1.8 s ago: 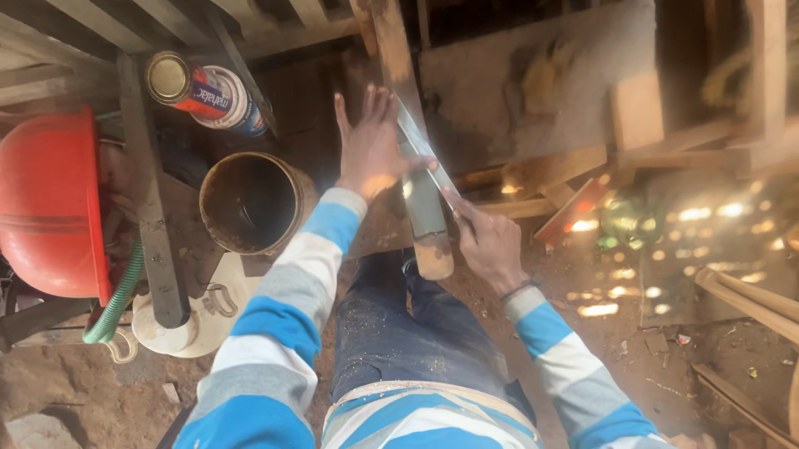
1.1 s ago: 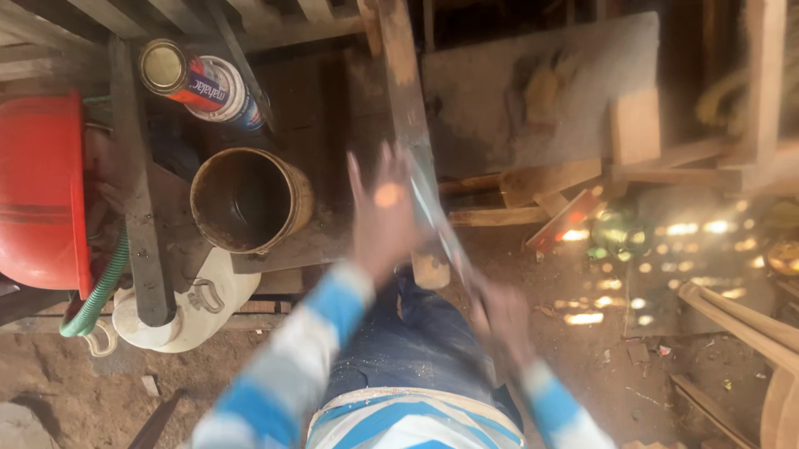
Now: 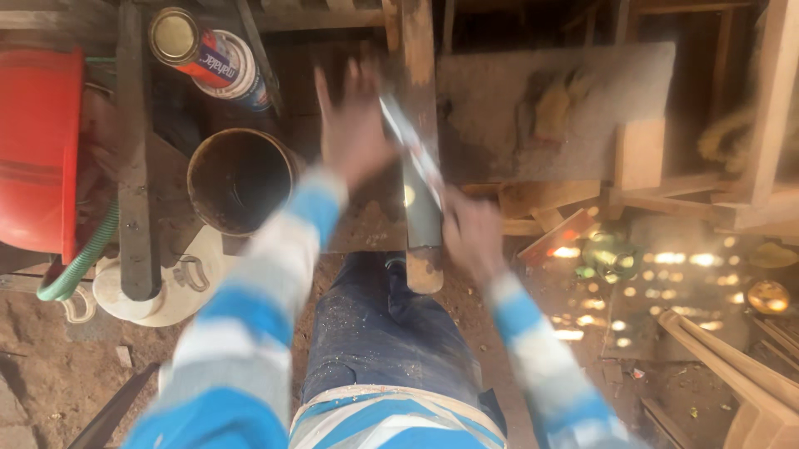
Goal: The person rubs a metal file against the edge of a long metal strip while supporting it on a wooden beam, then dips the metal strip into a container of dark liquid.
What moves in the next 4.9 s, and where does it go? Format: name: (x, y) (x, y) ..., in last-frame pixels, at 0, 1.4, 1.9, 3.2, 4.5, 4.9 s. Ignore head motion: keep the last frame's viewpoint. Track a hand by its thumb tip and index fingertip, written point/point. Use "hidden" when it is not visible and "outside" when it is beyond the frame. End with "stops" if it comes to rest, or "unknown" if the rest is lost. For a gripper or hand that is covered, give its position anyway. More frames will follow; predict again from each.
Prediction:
long flat metal strip: (419, 155) (423, 180) (436, 265) (445, 229) (444, 214) (462, 282)
left hand: (419, 153)/(378, 78) (425, 181)/(389, 108) (431, 254)/(394, 181) (458, 243)/(468, 239) (452, 204)/(405, 148) (465, 265)/(417, 191)
right hand: (450, 218)/(438, 193) (452, 251)/(444, 222) (460, 321)/(451, 286) (476, 292)/(480, 247) (472, 267)/(462, 245) (483, 321)/(475, 295)

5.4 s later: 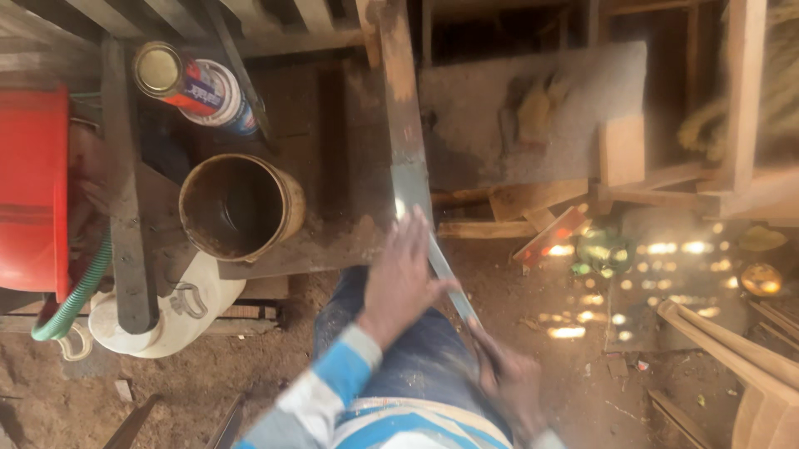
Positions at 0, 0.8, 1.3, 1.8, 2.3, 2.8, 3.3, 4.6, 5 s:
long flat metal strip: (452, 287) (409, 170) (414, 188) (419, 215) (440, 266) (436, 287) (437, 291) (347, 184) (359, 212)
left hand: (456, 271)/(411, 194) (407, 170)/(367, 106) (412, 184)/(374, 116) (413, 200)/(377, 136) (437, 256)/(396, 187) (434, 266)/(392, 193) (430, 269)/(389, 202) (310, 153)/(322, 154) (307, 176)/(323, 166)
right hand: (474, 331)/(467, 305) (441, 225)/(436, 208) (443, 244)/(439, 225) (445, 264)/(437, 245) (460, 315)/(453, 291) (461, 326)/(452, 298) (461, 328)/(453, 304) (394, 248)/(402, 202) (424, 239)/(384, 235)

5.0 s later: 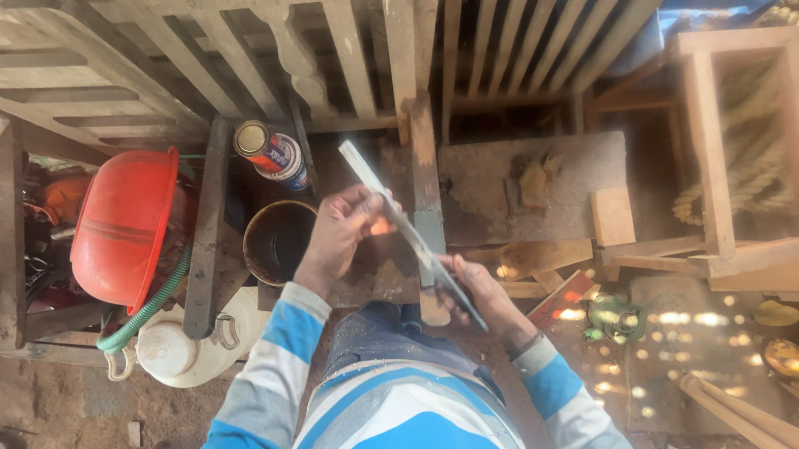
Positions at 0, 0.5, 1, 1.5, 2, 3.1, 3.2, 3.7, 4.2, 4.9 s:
long flat metal strip: (411, 234) (409, 211) (411, 215) (416, 226) (418, 228) (206, 238) (217, 241) (286, 241) (247, 237) (235, 242)
left hand: (379, 201)/(390, 197) (359, 148)/(364, 147) (354, 152)/(363, 147) (353, 153)/(359, 156) (356, 160)/(359, 152) (170, 231)/(166, 222) (193, 236)/(186, 228) (221, 238)/(216, 231) (240, 241)/(237, 232) (254, 238)/(247, 237)
right hand: (459, 258)/(426, 261) (446, 264)/(438, 234) (454, 263)/(441, 237) (451, 271)/(440, 241) (449, 271)/(437, 244) (305, 245)/(303, 240) (306, 243)/(303, 241) (329, 241)/(329, 246) (252, 211)/(253, 215) (227, 237)/(222, 235)

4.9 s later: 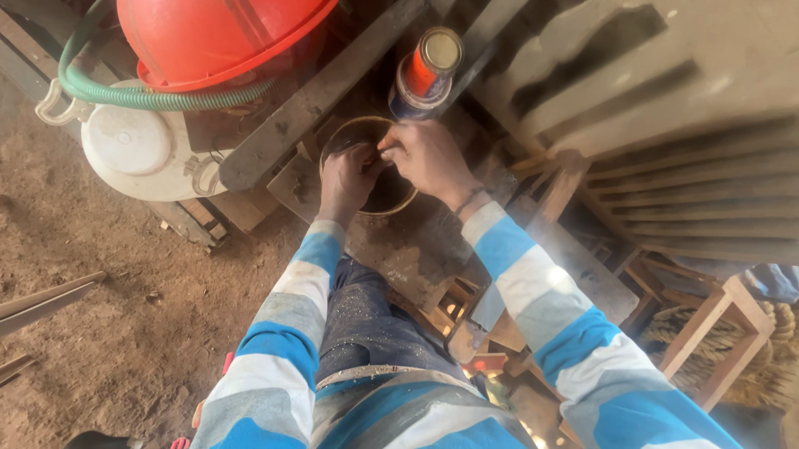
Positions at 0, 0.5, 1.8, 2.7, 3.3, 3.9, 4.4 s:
long flat metal strip: (377, 155) (428, 137) (518, 314) (512, 330) (513, 382) (502, 375) (489, 357)
left hand: (387, 159)/(378, 152) (401, 171)/(394, 162) (512, 248)/(513, 232) (503, 275)/(509, 278) (501, 320)/(513, 319) (495, 317)/(509, 313) (489, 298)/(495, 296)
right hand: (388, 150)/(383, 144) (461, 116)/(462, 103) (511, 366)/(528, 342) (508, 376)/(513, 352) (508, 422)/(511, 394) (500, 419)/(502, 391) (487, 401)/(492, 374)

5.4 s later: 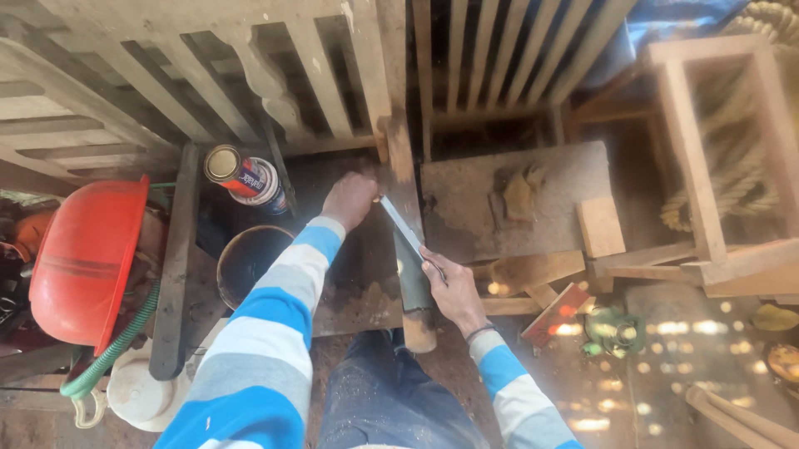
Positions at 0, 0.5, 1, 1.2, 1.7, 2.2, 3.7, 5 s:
long flat metal strip: (409, 236) (420, 281) (443, 361) (420, 270) (405, 215) (400, 267) (449, 311) (438, 255)
left hand: (371, 194)/(376, 196) (386, 239)/(394, 240) (402, 319)/(415, 307) (381, 226)/(387, 229) (407, 210)/(405, 205) (420, 290)/(430, 291) (426, 257)/(429, 252) (414, 204)/(425, 206)
right hand: (429, 266)/(427, 249) (445, 322)/(444, 301) (468, 405)/(464, 380) (443, 306)/(440, 286) (422, 278)/(428, 244) (452, 310)/(457, 290) (466, 344)/(464, 315) (453, 293)/(450, 264)

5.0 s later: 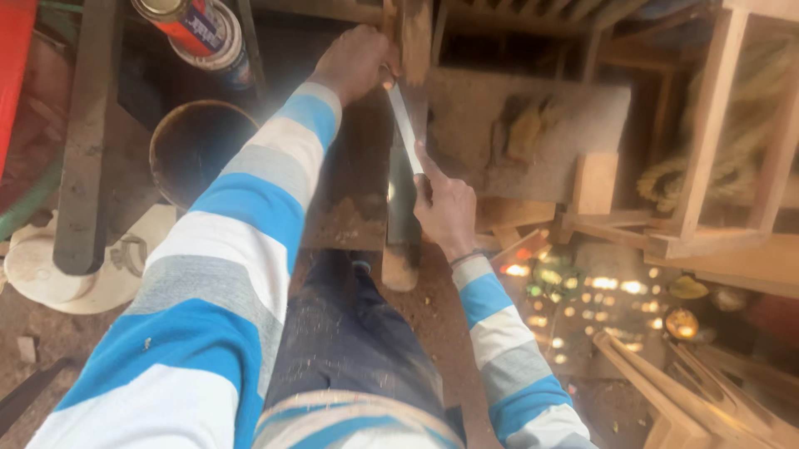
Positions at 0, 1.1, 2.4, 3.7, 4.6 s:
long flat metal strip: (409, 140) (405, 164) (154, 165) outside (84, 372)
left hand: (387, 68)/(400, 74) (382, 101)/(389, 106) outside/(12, 133) outside outside
right hand: (422, 187)/(424, 152) (425, 225)/(421, 184) (227, 192)/(175, 151) (245, 306)/(166, 293) (174, 282)/(139, 276)

